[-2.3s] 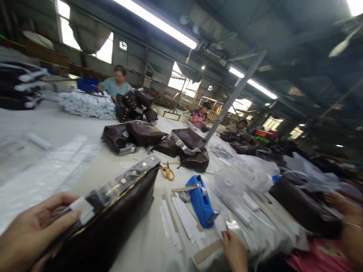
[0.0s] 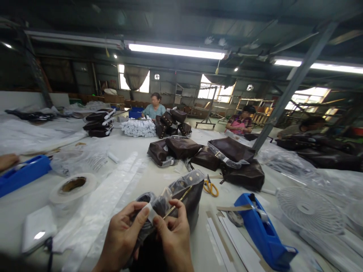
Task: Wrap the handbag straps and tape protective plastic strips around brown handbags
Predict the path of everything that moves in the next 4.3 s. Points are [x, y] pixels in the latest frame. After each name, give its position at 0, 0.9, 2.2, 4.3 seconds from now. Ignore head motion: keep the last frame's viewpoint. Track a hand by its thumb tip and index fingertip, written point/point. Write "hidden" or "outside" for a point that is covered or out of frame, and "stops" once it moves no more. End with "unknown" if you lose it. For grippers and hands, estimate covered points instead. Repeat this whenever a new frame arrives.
brown handbag with plastic-wrapped strap: [173, 215] [163, 243] [158, 253] hidden
left hand: [150, 208]/[150, 208] [138, 205]/[144, 207] [134, 192]/[131, 201] unknown
right hand: [156, 214]/[168, 204] [201, 199]/[202, 174] [201, 206]/[198, 204] unknown

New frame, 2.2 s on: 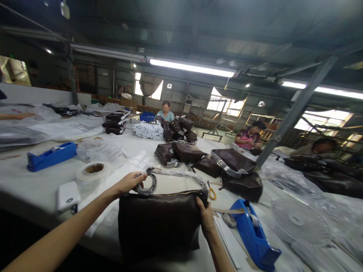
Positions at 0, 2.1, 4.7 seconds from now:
brown handbag with plastic-wrapped strap: [161, 223] hidden [161, 200]

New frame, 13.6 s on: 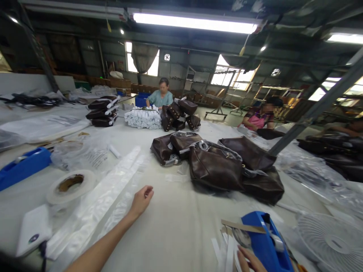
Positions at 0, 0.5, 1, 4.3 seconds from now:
small clear plastic strip: [175, 178] [175, 178] [186, 170] [161, 222]
left hand: [152, 191]/[154, 189] [184, 176]/[180, 170] [179, 176]/[178, 178] [155, 214]/[155, 217]

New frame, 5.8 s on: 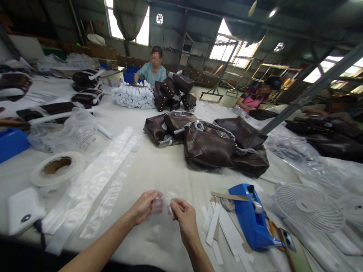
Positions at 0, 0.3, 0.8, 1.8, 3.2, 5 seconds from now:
small clear plastic strip: [164, 206] [166, 212] [161, 213] [167, 214] [168, 217] [188, 210]
left hand: [161, 191]/[161, 195] [163, 197]/[162, 201] [156, 188]/[162, 197] [167, 198]/[164, 200] [160, 192]/[157, 198] [185, 205]/[180, 208]
right hand: [173, 199]/[173, 201] [171, 210]/[168, 211] [168, 227]/[160, 219] [171, 204]/[167, 209] [171, 215]/[170, 221] [272, 229]/[277, 238]

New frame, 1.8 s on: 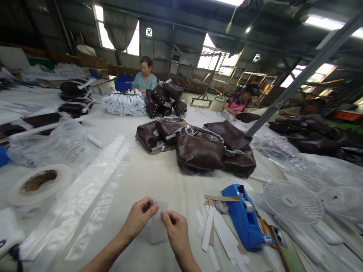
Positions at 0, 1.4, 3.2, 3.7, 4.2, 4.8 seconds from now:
yellow-handled scissors: [265, 229] [265, 229] [265, 228] [323, 262] outside outside
small clear plastic strip: [159, 221] [160, 225] [181, 215] [190, 205] outside outside
left hand: [159, 204]/[156, 207] [152, 199]/[149, 206] [178, 210]/[173, 214] [187, 207]/[183, 208] outside/[235, 259] outside
right hand: [163, 210]/[160, 216] [163, 221]/[162, 228] [262, 226]/[267, 234] [296, 251]/[298, 252] unknown

